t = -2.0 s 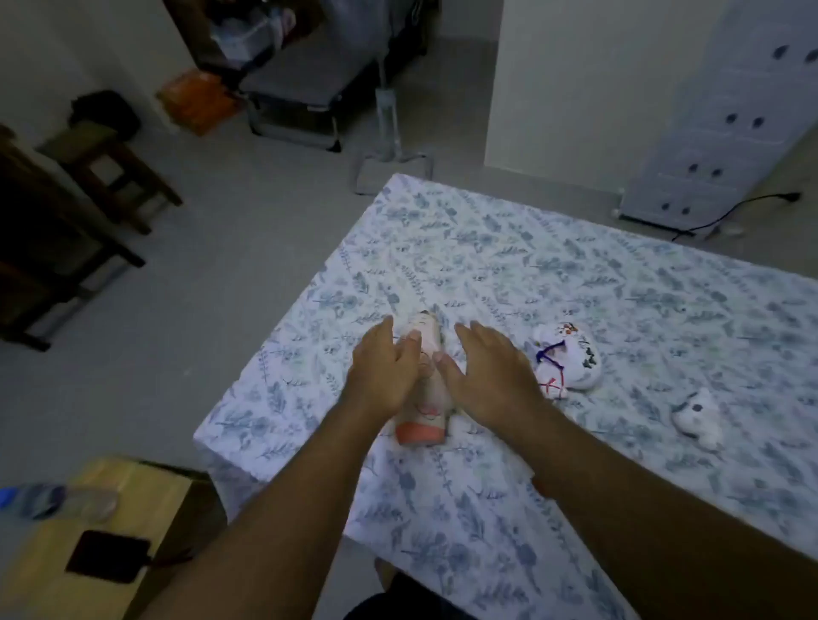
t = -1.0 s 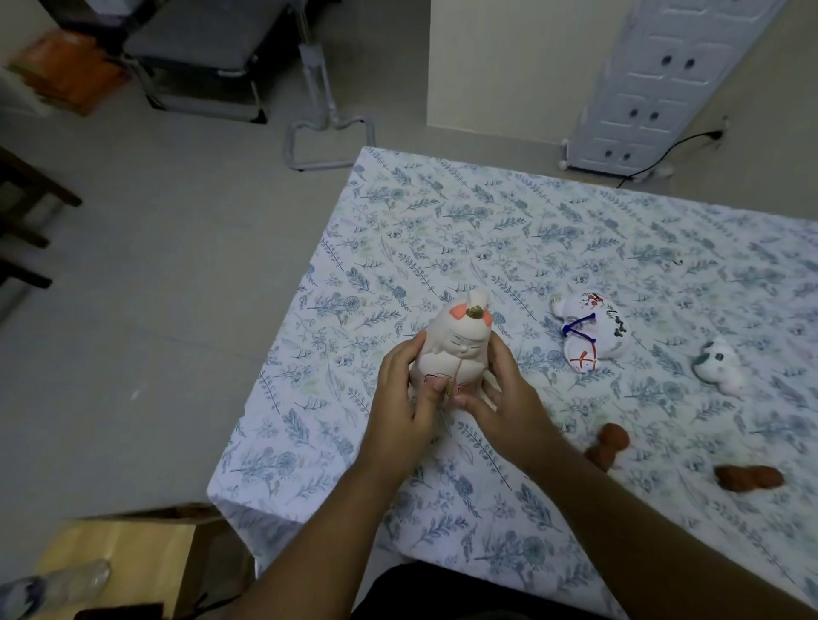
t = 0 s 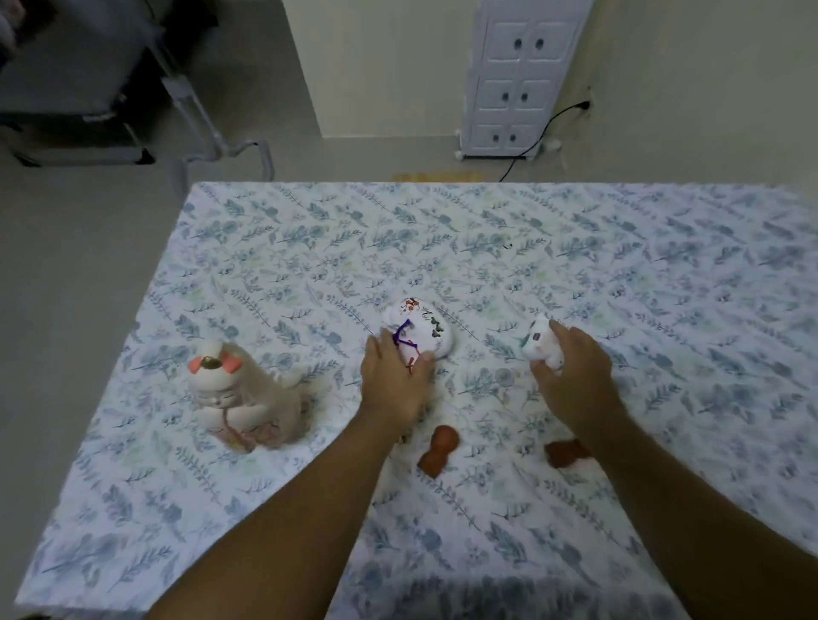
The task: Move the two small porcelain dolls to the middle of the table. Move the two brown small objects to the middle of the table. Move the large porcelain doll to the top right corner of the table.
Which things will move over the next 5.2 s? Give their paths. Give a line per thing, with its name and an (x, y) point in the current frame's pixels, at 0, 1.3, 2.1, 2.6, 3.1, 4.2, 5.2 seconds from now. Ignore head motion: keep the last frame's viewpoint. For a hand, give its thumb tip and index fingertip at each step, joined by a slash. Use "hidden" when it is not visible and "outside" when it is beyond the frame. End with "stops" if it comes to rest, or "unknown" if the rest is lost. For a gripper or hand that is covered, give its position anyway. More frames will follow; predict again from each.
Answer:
large cream porcelain doll: (243, 401) (243, 401) (243, 401) (243, 401) (243, 401) (250, 393) (711, 274)
small white porcelain figurine with purple ribbon: (417, 331) (466, 308) stops
tiny white porcelain figurine: (542, 343) (506, 330) stops
small brown gourd-shaped object: (438, 450) hidden (456, 427) (470, 430) stops
small brown gourd-shaped object: (566, 451) (566, 451) (530, 420) (517, 421) (516, 435) stops
left hand: (427, 351)/(389, 335) (475, 389)/(450, 350) (477, 439)/(467, 410) (498, 450)/(481, 411) (498, 449)/(486, 437) (215, 426)/(190, 381) (715, 241)/(720, 210)
right hand: (533, 364)/(552, 326) (537, 397)/(546, 357) (514, 440)/(523, 401) (514, 438)/(514, 427) (515, 455)/(514, 441) (242, 445)/(244, 377) (715, 320)/outside

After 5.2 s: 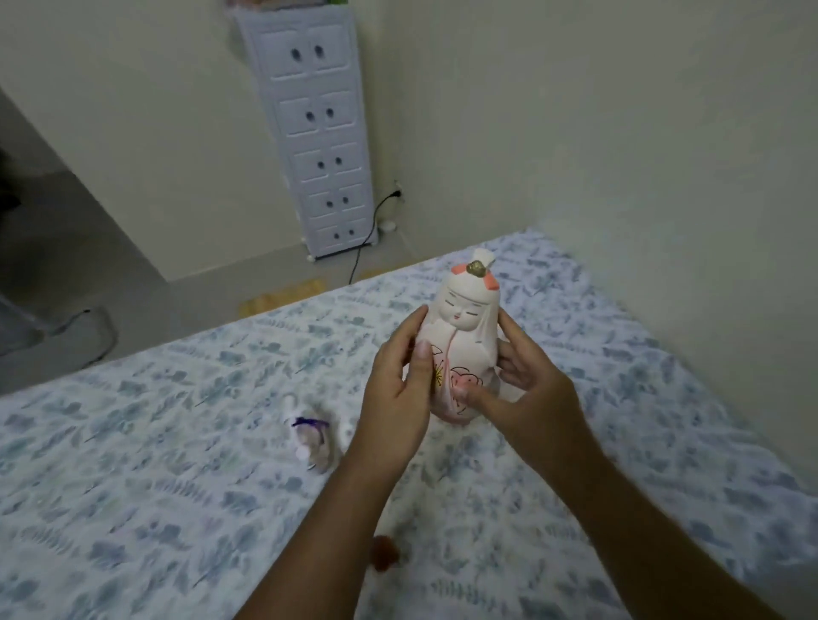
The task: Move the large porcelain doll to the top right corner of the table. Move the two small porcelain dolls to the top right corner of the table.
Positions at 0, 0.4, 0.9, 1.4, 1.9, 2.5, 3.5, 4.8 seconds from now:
large cream porcelain doll: (461, 343) (574, 272) (591, 258) (590, 257) (581, 261) stops
small white porcelain figurine with purple ribbon: (308, 433) (308, 433) (308, 433) (308, 433) (308, 433) (305, 427) (606, 326) (612, 326)
tiny white porcelain figurine: (350, 439) (350, 439) (350, 439) (350, 439) (350, 439) (349, 441) (640, 358) (640, 365)
left hand: (422, 337)/(424, 306) (552, 256)/(566, 247) (568, 241)/(574, 236) (566, 242)/(571, 232) (430, 347)/(412, 329) (330, 437)/(283, 418) (606, 339)/(601, 316) (580, 350)/(563, 324)
right hand: (454, 396)/(488, 310) (565, 291)/(590, 254) (575, 271)/(608, 249) (573, 274)/(607, 251) (476, 361)/(479, 331) (350, 463)/(339, 421) (615, 368)/(639, 350) (609, 367)/(648, 337)

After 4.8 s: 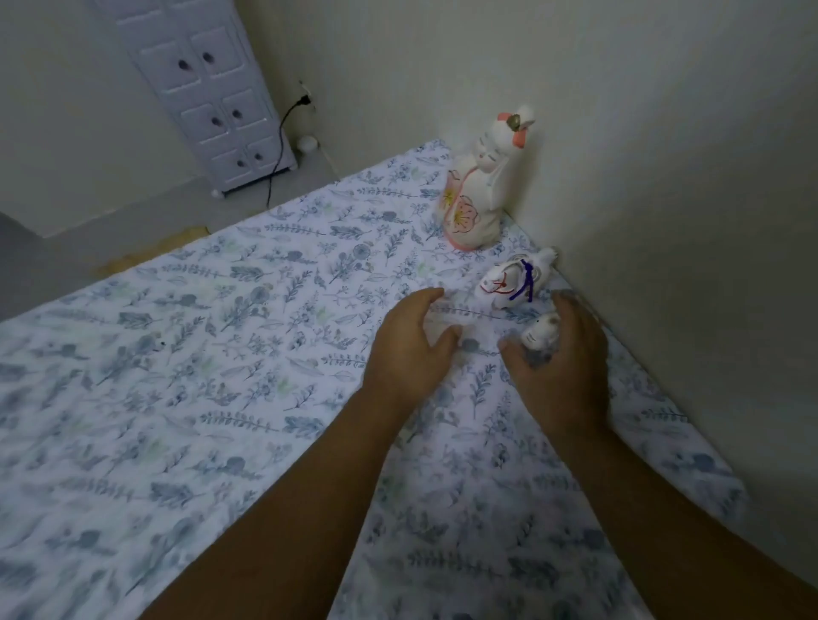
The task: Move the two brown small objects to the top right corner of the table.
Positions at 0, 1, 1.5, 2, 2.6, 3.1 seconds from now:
small brown gourd-shaped object: hidden outside (319, 500) (584, 371) (587, 375) (593, 377)
small brown gourd-shaped object: hidden (213, 598) (402, 518) (624, 402) stops
left hand: (458, 328)/(441, 290) outside (323, 543)/(316, 492) (590, 385)/(609, 360) (605, 391)/(607, 349) (607, 402)/(599, 349)
right hand: (500, 343)/(553, 298) outside (389, 549)/(392, 544) (619, 406)/(624, 413) (619, 409)/(625, 402) (616, 419)/(650, 387)

